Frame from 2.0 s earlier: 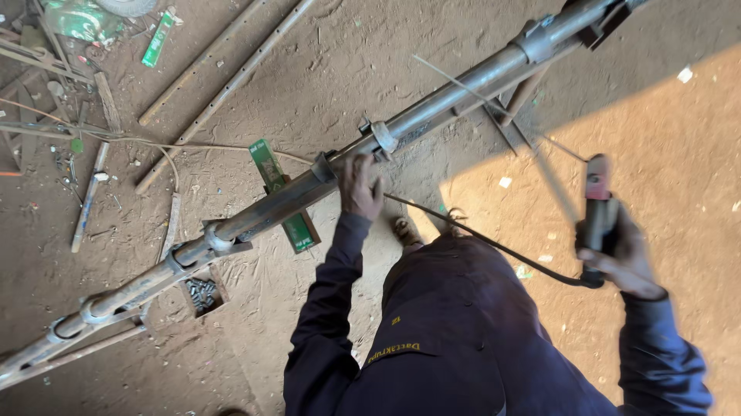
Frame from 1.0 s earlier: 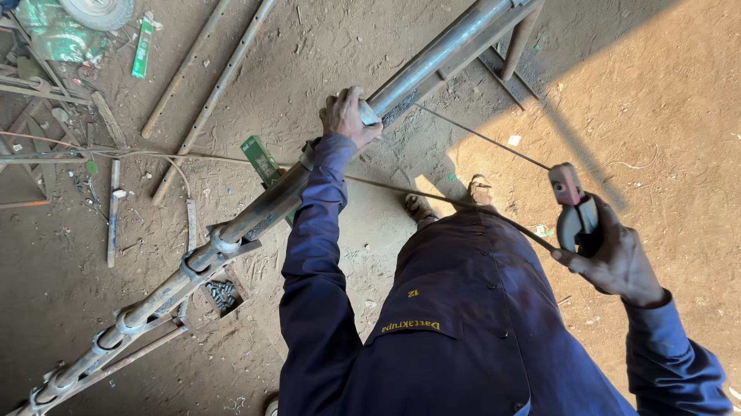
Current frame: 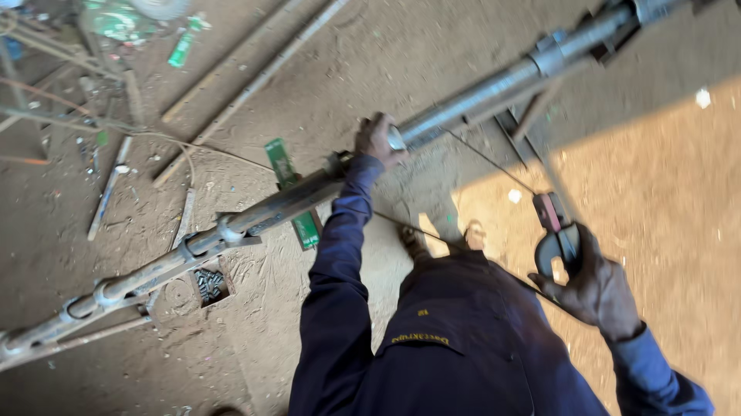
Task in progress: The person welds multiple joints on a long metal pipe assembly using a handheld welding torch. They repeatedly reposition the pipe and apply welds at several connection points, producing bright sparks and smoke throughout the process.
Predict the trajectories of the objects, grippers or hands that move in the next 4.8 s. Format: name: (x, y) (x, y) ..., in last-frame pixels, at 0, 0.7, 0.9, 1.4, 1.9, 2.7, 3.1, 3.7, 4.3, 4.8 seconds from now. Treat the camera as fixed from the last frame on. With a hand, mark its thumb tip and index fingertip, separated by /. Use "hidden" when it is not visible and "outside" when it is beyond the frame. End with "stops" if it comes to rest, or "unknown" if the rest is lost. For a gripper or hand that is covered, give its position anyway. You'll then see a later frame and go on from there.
welding electrode holder with rod: (558, 237) (565, 218) (567, 221) (577, 264) (561, 265) (556, 262) (555, 260) (554, 258) (566, 257) (601, 283)
right hand: (530, 277)/(577, 223) (544, 256)/(579, 213) (546, 256)/(577, 215) (559, 297)/(585, 251) (547, 306)/(573, 250) (539, 302)/(566, 247) (538, 297)/(563, 243) (537, 296)/(561, 241) (546, 291)/(573, 245) (573, 309)/(602, 274)

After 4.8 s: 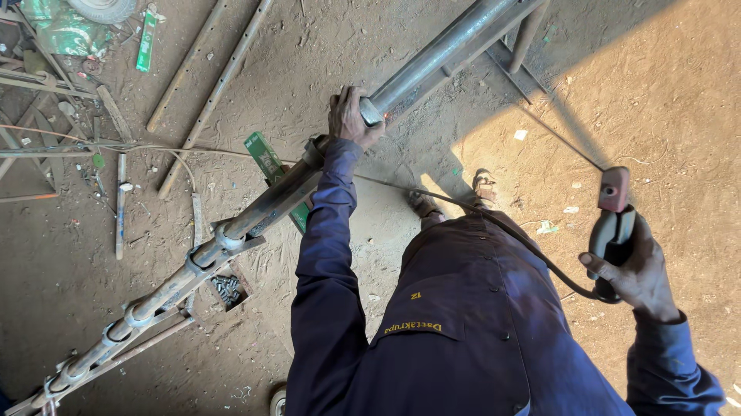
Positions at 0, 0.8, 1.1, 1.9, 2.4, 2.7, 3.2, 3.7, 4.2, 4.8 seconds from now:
welding electrode holder with rod: (611, 225) (591, 187) (675, 127) (606, 140) (578, 148) (576, 153) (570, 155) (570, 156) (570, 157) (569, 162)
black welding cable: (452, 201) (452, 201) (468, 200) (463, 236) (455, 241) (455, 242) (454, 244) stops
left hand: (379, 121)/(366, 94) (406, 162)/(398, 140) (473, 197)/(472, 179) (456, 236)/(443, 220) (447, 236)/(427, 215) stops
right hand: (584, 257)/(612, 214) (564, 232)/(593, 166) (677, 204)/(656, 93) (602, 192)/(616, 105) (575, 198)/(589, 114) (569, 202)/(582, 120) (566, 205)/(577, 125) stops

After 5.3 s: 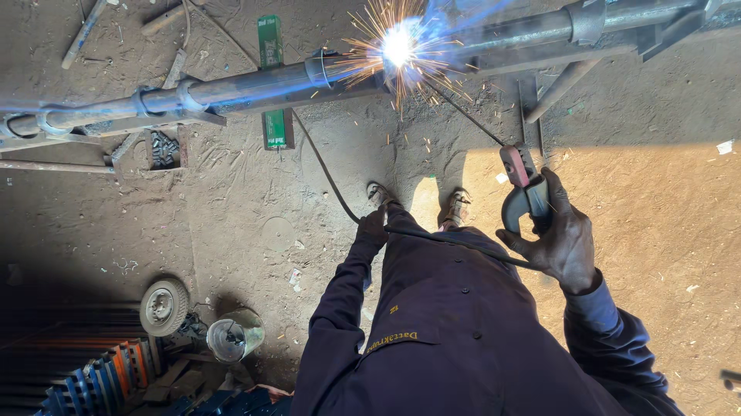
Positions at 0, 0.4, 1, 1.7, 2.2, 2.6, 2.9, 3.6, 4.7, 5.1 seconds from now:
welding electrode holder with rod: (527, 193) (551, 190) (545, 189) (595, 151) (712, 15) outside outside outside outside outside
black welding cable: (391, 230) (393, 229) (394, 228) (403, 203) (441, 183) (488, 154) (504, 145) (508, 143) (505, 149) (504, 148)
left hand: (393, 222)/(385, 198) (391, 223)/(384, 199) (390, 221)/(385, 199) (400, 197)/(397, 178) (432, 172)/(429, 151) (481, 145)/(471, 122) (501, 138)/(490, 114) (505, 137)/(491, 112) (501, 148)/(487, 118) (502, 141)/(485, 118)
right hand: (501, 232)/(549, 169) (517, 230)/(570, 170) (516, 230)/(564, 169) (565, 195)/(618, 123) (678, 82)/(708, 4) (658, 4)/outside outside outside outside outside

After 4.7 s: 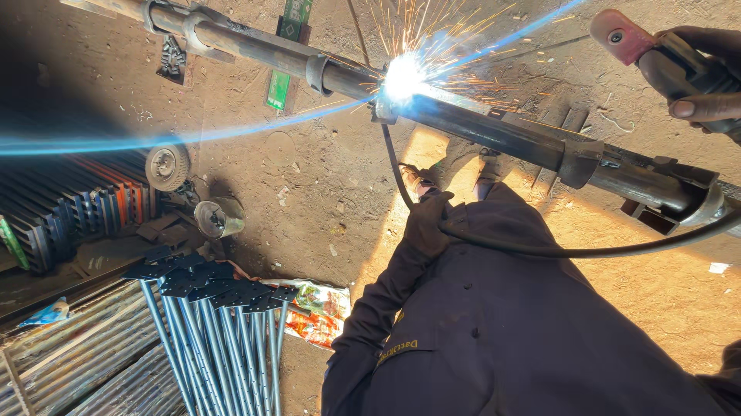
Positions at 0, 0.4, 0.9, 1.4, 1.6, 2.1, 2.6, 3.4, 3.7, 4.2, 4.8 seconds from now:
welding electrode holder with rod: (666, 64) (665, 63) (668, 65) (691, 165) (612, 173) (434, 219) (383, 140) (318, 114) (287, 133) (265, 150) (327, 193)
black welding cable: (452, 230) (451, 228) (449, 228) (409, 209) (389, 204) (346, 200) (196, 124) stops
left hand: (452, 225)/(451, 195) (455, 220)/(450, 194) (462, 223)/(449, 194) (427, 204)/(416, 173) (399, 192)/(398, 168) (372, 173)/(374, 153) (363, 85)/(371, 55) (187, 78)/(179, 72) (186, 78)/(178, 67) (196, 74)/(187, 71) (195, 74)/(189, 66)
right hand: (659, 116)/(666, 72) (657, 114)/(658, 66) (657, 118)/(665, 65) (648, 148)/(664, 78) (576, 204)/(597, 131) (401, 251)/(445, 206) (357, 181)/(392, 128) (301, 144)/(325, 104) (274, 159)/(292, 120) (248, 167)/(269, 140) (299, 199)/(340, 188)

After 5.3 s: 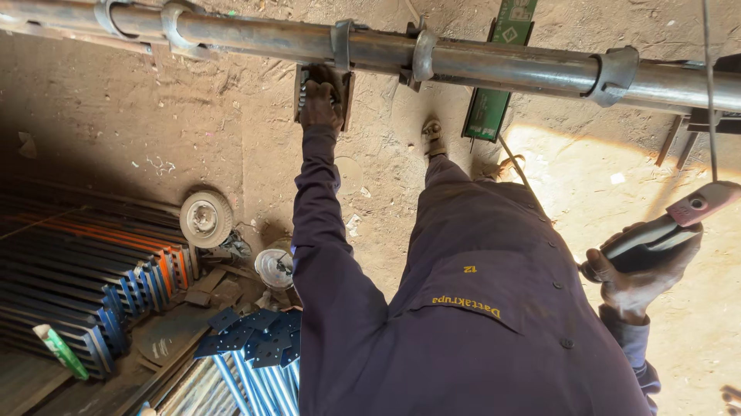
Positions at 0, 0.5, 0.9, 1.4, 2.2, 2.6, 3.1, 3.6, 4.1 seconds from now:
welding electrode holder with rod: (654, 235) (655, 232) (645, 228) (639, 222) (633, 229) (643, 228) (646, 227) (653, 235) (661, 251)
long steel pipe with collars: (614, 76) (614, 76) (614, 76) (614, 76) (614, 76) (614, 76) (614, 76) (579, 69) (584, 56)
left hand: (329, 101)/(322, 90) (321, 94)/(316, 80) (321, 99)/(317, 83) (329, 95)/(329, 76) (317, 94)/(317, 92) (320, 92)/(320, 90) (308, 77)/(310, 76) (587, 76)/(594, 67) (615, 45)/(619, 34)
right hand: (591, 248)/(679, 223) (591, 248)/(684, 222) (579, 243)/(672, 215) (570, 239)/(653, 213) (567, 244)/(663, 220) (576, 247)/(671, 218) (577, 246)/(676, 218) (584, 251)/(682, 228) (593, 259)/(691, 248)

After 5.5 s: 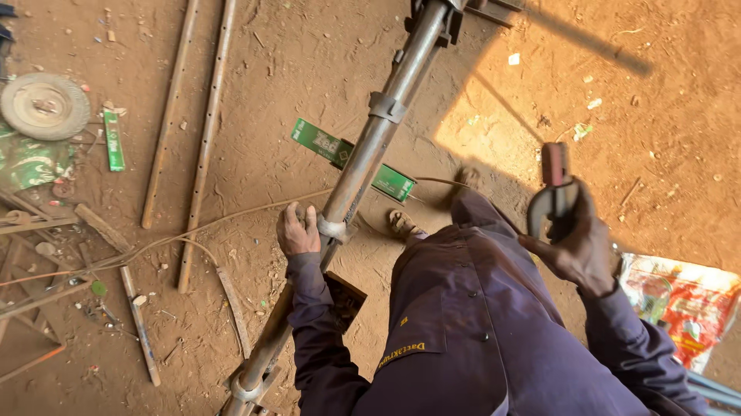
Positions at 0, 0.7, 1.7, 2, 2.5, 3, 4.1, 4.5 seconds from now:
welding electrode holder with rod: (555, 196) (519, 171) (464, 217) (450, 211) (442, 215) (436, 215) (445, 187) (448, 183)
left hand: (311, 207)/(295, 202) (305, 198)/(292, 201) (311, 201)/(303, 202) (311, 201)/(301, 202) (313, 202)/(302, 204) (314, 202)/(305, 203) (321, 186)/(310, 188) (322, 187)/(310, 189)
right hand: (520, 238)/(576, 176) (500, 216)/(528, 161) (457, 245)/(476, 218) (447, 240)/(465, 208) (439, 245)/(460, 211) (434, 243)/(452, 209) (441, 216)/(454, 201) (443, 212)/(458, 198)

